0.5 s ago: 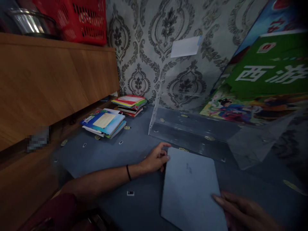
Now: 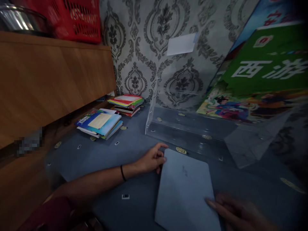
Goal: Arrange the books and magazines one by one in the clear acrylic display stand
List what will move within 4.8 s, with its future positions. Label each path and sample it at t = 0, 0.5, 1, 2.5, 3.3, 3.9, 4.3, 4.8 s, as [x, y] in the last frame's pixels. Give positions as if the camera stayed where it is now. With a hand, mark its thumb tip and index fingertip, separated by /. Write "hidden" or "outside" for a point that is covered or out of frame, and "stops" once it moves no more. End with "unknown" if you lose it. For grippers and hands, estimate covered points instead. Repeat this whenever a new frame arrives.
grey-blue notebook: [185, 189] [183, 192] [185, 200] [183, 198] stops
left hand: [169, 162]/[169, 150] [165, 163]/[169, 154] [163, 167]/[166, 159] [166, 168]/[165, 160] [194, 191]/[208, 196] [198, 224]/outside outside [174, 214]/[197, 216]

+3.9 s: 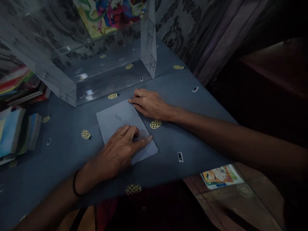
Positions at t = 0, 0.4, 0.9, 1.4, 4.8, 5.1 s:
grey-blue notebook: [125, 131] [125, 131] [125, 131] [125, 131] [128, 116] [127, 116]
left hand: [133, 142]/[152, 137] [136, 154]/[157, 148] [119, 151]/[130, 139] [100, 136]/[96, 120] unknown
right hand: [132, 104]/[130, 105] [132, 105]/[129, 105] [129, 109]/[126, 103] [118, 145]/[110, 130] [138, 109]/[135, 98] [137, 110]/[136, 99]

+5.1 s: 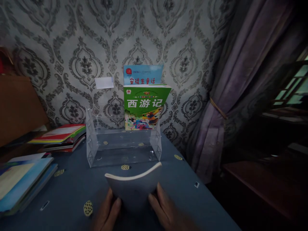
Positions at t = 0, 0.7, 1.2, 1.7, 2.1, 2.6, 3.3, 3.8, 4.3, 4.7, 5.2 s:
grey-blue notebook: [135, 195] [135, 189] [135, 175] [141, 160] [141, 155] [143, 131] [149, 105] [148, 107] [149, 106] [146, 110] [143, 111]
right hand: [147, 194]/[145, 179] [148, 189]/[146, 178] [153, 176]/[148, 170] [156, 163]/[155, 165] [154, 160]/[152, 161] [155, 136]/[155, 137] [160, 110]/[158, 111] [160, 110]/[156, 110] [160, 112]/[159, 114] [157, 116]/[158, 117] [156, 116]/[154, 116]

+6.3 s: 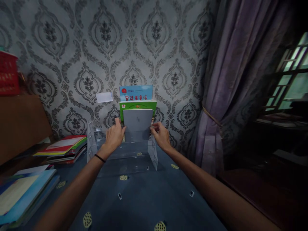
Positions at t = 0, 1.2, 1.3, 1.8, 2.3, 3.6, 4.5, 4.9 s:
blue picture book with a red carp: [17, 191] [17, 191] [17, 191] [14, 197] [54, 218] outside [99, 193] [109, 182]
left hand: [124, 127]/[120, 123] [47, 183]/[49, 175] [42, 185]/[43, 177] [44, 190]/[48, 181] [92, 219]/[94, 218] [68, 200]/[72, 195] [62, 229]/[69, 224] [86, 221]/[86, 219]
right hand: [151, 128]/[151, 126] [110, 210]/[107, 212] [110, 209]/[107, 212] [110, 211]/[106, 213] [110, 212]/[106, 212] [109, 215]/[101, 210] [121, 187]/[121, 187] [113, 218]/[115, 219]

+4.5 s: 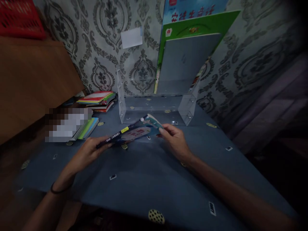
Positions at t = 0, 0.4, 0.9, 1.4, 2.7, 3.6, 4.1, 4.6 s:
blue picture book with a red carp: [135, 132] [146, 124] [152, 149] [150, 152] stops
left hand: [113, 145]/[115, 145] [131, 142]/[128, 143] [138, 148]/[134, 146] [130, 144]/[127, 144] [136, 137]/[136, 132] [156, 139]/[163, 137] [157, 172]/[175, 177] [154, 177]/[175, 184]
right hand: [157, 128]/[156, 130] [153, 146]/[152, 149] [159, 159]/[156, 160] [159, 162]/[160, 155] [156, 136]/[152, 130] [161, 126]/[155, 128] [160, 125]/[158, 131] [160, 128]/[155, 129]

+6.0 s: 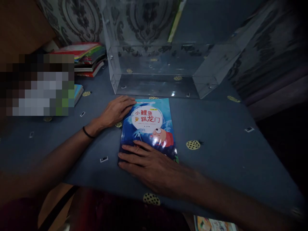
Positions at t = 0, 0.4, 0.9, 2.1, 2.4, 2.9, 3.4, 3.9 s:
left hand: [133, 107]/[137, 104] [135, 107]/[139, 103] [162, 104]/[168, 102] [175, 160]/[180, 148] [175, 178]/[181, 161] [136, 175]/[127, 179] [133, 136]/[133, 124] [134, 134]/[135, 121]
right hand: [133, 173]/[118, 168] [149, 161]/[139, 146] [150, 160]/[140, 147] [194, 108]/[186, 111] [175, 122]/[166, 115] [168, 130]/[160, 127] [134, 122]/[128, 113] [152, 116]/[152, 105]

